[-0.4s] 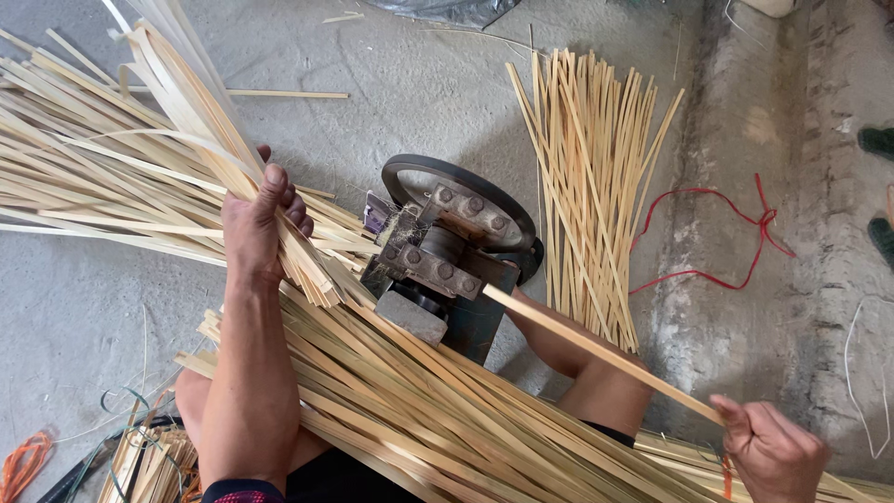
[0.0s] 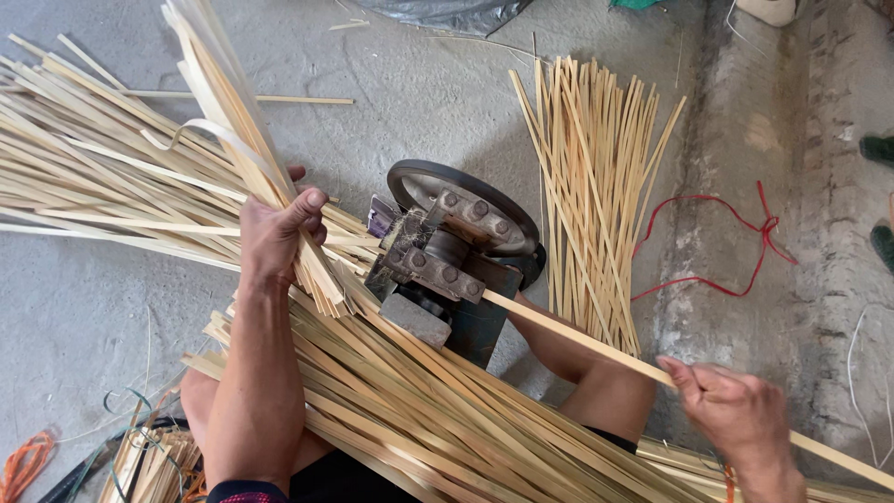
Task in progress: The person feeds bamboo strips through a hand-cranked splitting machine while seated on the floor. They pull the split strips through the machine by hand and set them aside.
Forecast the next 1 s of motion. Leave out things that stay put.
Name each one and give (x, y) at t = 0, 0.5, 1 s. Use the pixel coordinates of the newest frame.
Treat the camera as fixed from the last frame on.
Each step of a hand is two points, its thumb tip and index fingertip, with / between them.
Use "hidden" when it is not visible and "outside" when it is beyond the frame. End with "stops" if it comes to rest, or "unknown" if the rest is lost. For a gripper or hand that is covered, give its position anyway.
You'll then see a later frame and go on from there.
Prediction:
long bamboo strip: (645, 369) (502, 304) (144, 107)
left hand: (322, 191)/(298, 166) (334, 190)/(325, 179) (331, 198)/(326, 183)
right hand: (665, 361)/(688, 385) (623, 348)/(651, 372) (582, 347)/(593, 354)

